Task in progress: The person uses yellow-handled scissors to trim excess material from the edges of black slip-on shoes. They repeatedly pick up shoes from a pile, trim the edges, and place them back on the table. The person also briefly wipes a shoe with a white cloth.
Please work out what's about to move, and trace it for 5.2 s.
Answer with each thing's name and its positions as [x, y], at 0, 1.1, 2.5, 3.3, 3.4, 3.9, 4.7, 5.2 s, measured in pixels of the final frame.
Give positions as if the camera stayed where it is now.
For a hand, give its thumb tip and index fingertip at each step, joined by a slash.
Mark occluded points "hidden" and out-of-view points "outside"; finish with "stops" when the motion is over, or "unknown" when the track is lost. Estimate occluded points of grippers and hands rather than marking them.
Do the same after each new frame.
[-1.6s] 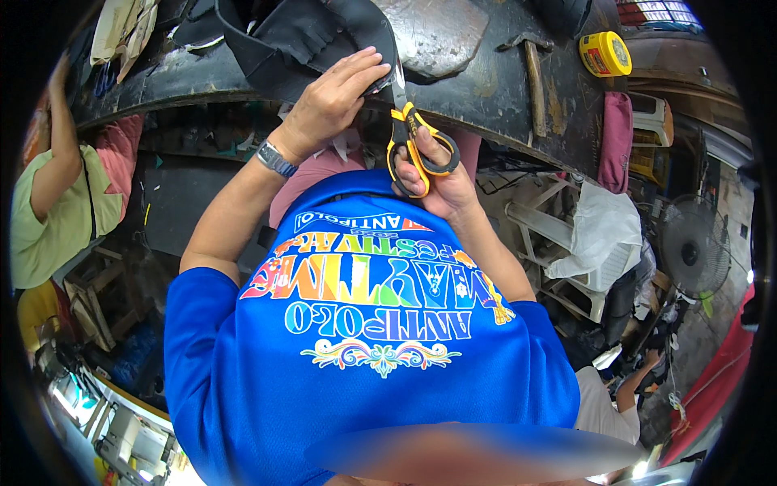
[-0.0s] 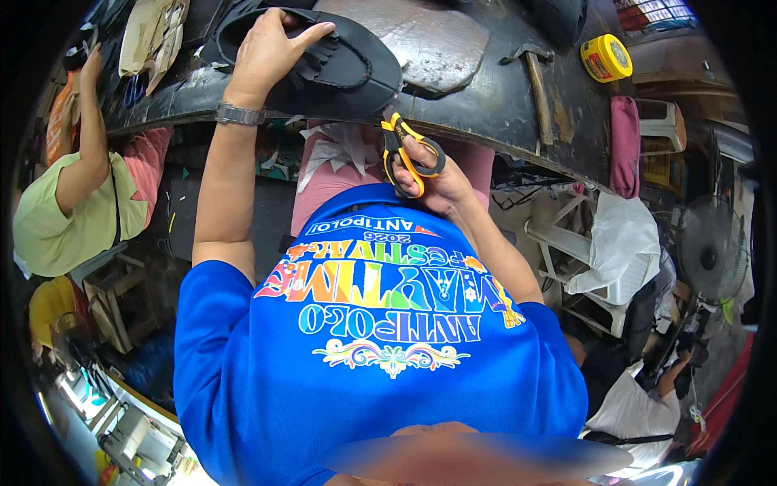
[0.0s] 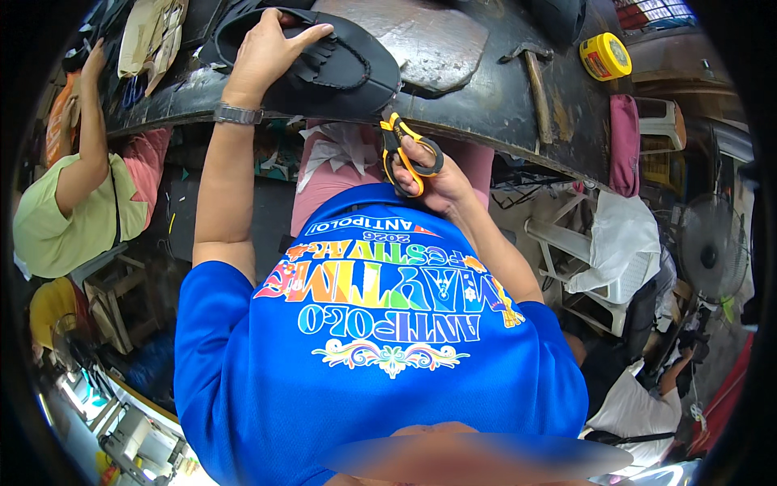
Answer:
yellow-handled scissors: [395, 129] [379, 152] [381, 151] [379, 145] stops
black slip-on shoe: [322, 67] [280, 79] [283, 83] [283, 92] [281, 94] [280, 102] [273, 95] [277, 96]
left hand: [326, 31]/[287, 19] [262, 83]/[237, 46] [257, 86]/[235, 53] [258, 97]/[234, 57] [255, 102]/[232, 59] [253, 118]/[227, 66] [249, 111]/[220, 67] [252, 110]/[224, 66]
right hand: [407, 135]/[396, 156] [413, 172]/[380, 183] [406, 179]/[387, 183] [416, 175]/[383, 177] [416, 182]/[385, 179] [410, 176]/[375, 173] [405, 191]/[380, 178] [398, 185]/[384, 177]

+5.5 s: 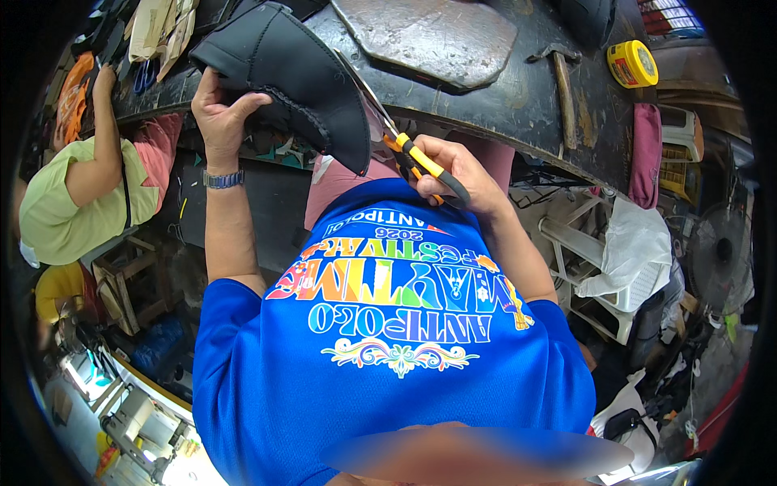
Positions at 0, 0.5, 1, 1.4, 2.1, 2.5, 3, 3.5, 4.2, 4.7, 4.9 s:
yellow-handled scissors: [398, 140] [403, 147] [399, 148] [402, 128] [437, 107] [585, 90] [605, 100] [590, 88] stops
black slip-on shoe: [295, 80] [296, 82] [296, 84] [214, 134] [262, 54] outside outside outside outside outside outside
left hand: [267, 92]/[238, 53] [269, 93]/[239, 52] [268, 99]/[239, 54] [191, 89]/[200, 67] [233, 49]/[253, 19] [306, 59]/[275, 44] [298, 5]/outside outside [534, 7]/outside outside outside
right hand: [410, 186]/[413, 171] [419, 191]/[415, 177] [411, 188]/[416, 179] [421, 166]/[409, 160] [436, 150]/[444, 145] [567, 111]/[570, 117] [592, 109]/[594, 122] [573, 101]/[580, 120] stops

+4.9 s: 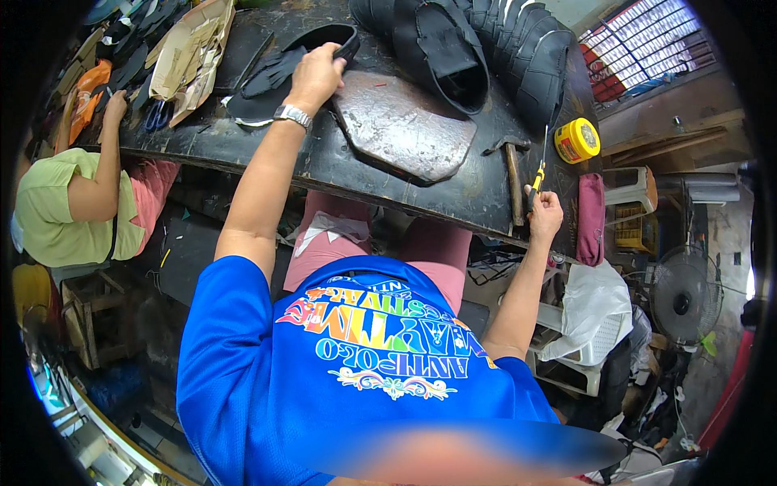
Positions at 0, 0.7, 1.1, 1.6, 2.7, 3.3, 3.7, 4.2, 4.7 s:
yellow-handled scissors: [540, 173] [482, 168] stops
black slip-on shoe: [282, 75] [409, 152] [407, 154] [396, 166] [417, 189] [416, 201] stops
left hand: [344, 60]/[337, 46] [357, 155]/[368, 137] [349, 153]/[350, 136] [367, 130]/[374, 130] [390, 131]/[404, 119] [411, 129]/[419, 120] [404, 135]/[416, 127] [405, 134]/[409, 124] [408, 138]/[419, 129]
right hand: [527, 186]/[536, 201] [485, 194]/[495, 195] [475, 185]/[494, 170] [436, 210]/[423, 189] [451, 172]/[452, 145] [445, 188]/[441, 155] [445, 186]/[441, 159] [446, 186]/[438, 169] [447, 191]/[440, 171]

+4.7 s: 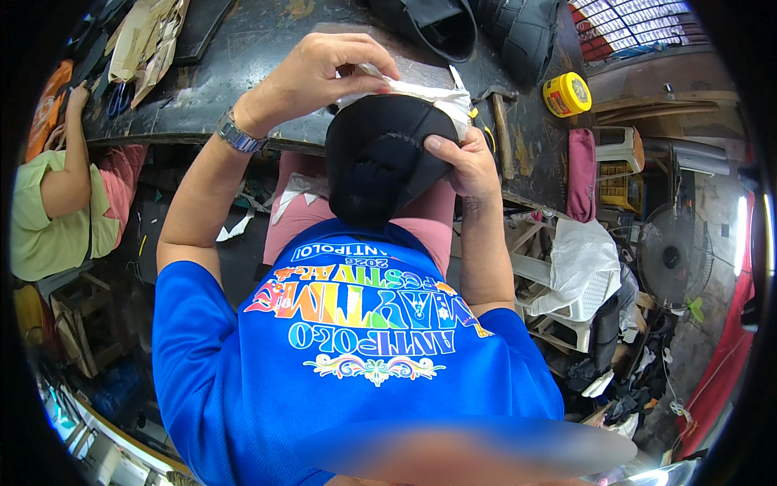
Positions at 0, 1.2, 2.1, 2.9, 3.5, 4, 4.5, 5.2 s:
black slip-on shoe: [386, 151] [377, 173] [377, 166] [384, 154] [385, 132] [369, 132] [369, 135] [293, 141]
left hand: [380, 87]/[393, 76] [377, 136]/[380, 127] [390, 103]/[389, 92] [354, 136]/[375, 106] [373, 90]/[392, 77] [367, 94]/[370, 78] [366, 88]/[371, 65] [262, 72]/[274, 50]
right hand: [426, 143]/[418, 121] [406, 183]/[390, 146] [405, 162]/[394, 132] [417, 142]/[408, 109] [428, 89]/[432, 43] [409, 77]/[404, 63] [406, 78]/[402, 66] [469, 149]/[484, 139]

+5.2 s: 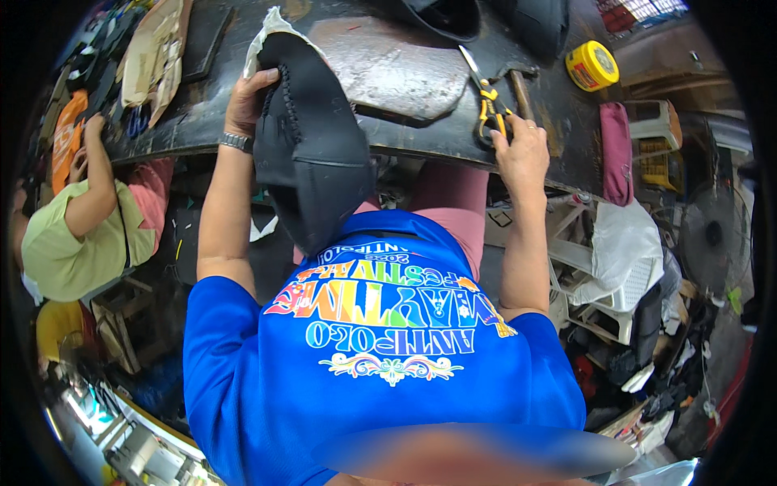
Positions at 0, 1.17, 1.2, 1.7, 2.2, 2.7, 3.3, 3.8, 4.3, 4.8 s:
yellow-handled scissors: [488, 96] [393, 176] [394, 174] [392, 168] [386, 168] [393, 166] [401, 168] [409, 170] [415, 171] [419, 174]
black slip-on shoe: [311, 140] [331, 130] [331, 128] [325, 132] [332, 149] [334, 150] [330, 156] [330, 162] [333, 168] [338, 174]
left hand: [269, 77]/[279, 55] [278, 65]/[286, 45] [278, 65]/[285, 45] [281, 69]/[286, 47] [313, 81]/[325, 46] [314, 82]/[329, 48] [317, 99]/[340, 63] [333, 117]/[359, 86] [352, 132]/[372, 109] [360, 132]/[382, 106]
right hand: [495, 133]/[509, 120] [414, 225]/[393, 189] [412, 222]/[396, 190] [405, 207]/[412, 197] [406, 201]/[406, 191] [412, 199]/[423, 192] [434, 200]/[424, 184] [452, 195]/[434, 185] [469, 195]/[447, 190] [477, 201]/[445, 192]

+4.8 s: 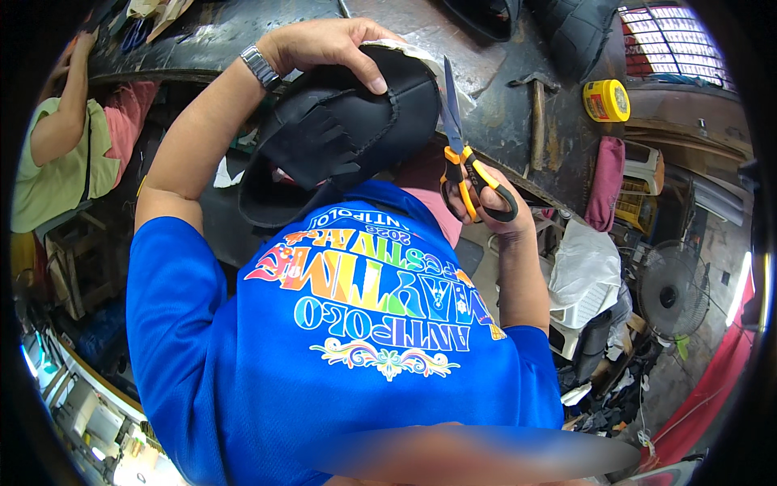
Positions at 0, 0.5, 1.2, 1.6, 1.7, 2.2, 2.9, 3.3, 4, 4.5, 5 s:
yellow-handled scissors: [458, 153] [453, 164] [452, 159] [459, 167] [460, 169] [467, 173] [465, 159] [460, 165] [453, 164] [439, 164] [430, 134]
black slip-on shoe: [342, 131] [341, 134] [341, 135] [336, 136] [334, 137] [334, 140] [332, 139] [336, 141] [334, 143] [321, 88] [377, 72]
left hand: [381, 93]/[408, 73] [378, 90]/[405, 70] [373, 106]/[401, 86] [370, 110]/[399, 93] [368, 114]/[397, 99] [373, 120]/[397, 105] [373, 130]/[383, 117] [375, 132]/[384, 121] [375, 140]/[380, 125] [354, 100]/[372, 74] [432, 62]/[451, 47]
right hand: [489, 196]/[448, 177] [468, 201]/[449, 184] [472, 196]/[449, 181] [472, 200]/[462, 190] [470, 203]/[473, 196] [471, 209]/[482, 198] [471, 198]/[485, 188] [470, 201]/[478, 191] [466, 201]/[475, 192] [439, 203]/[450, 194] [444, 149]/[422, 164]

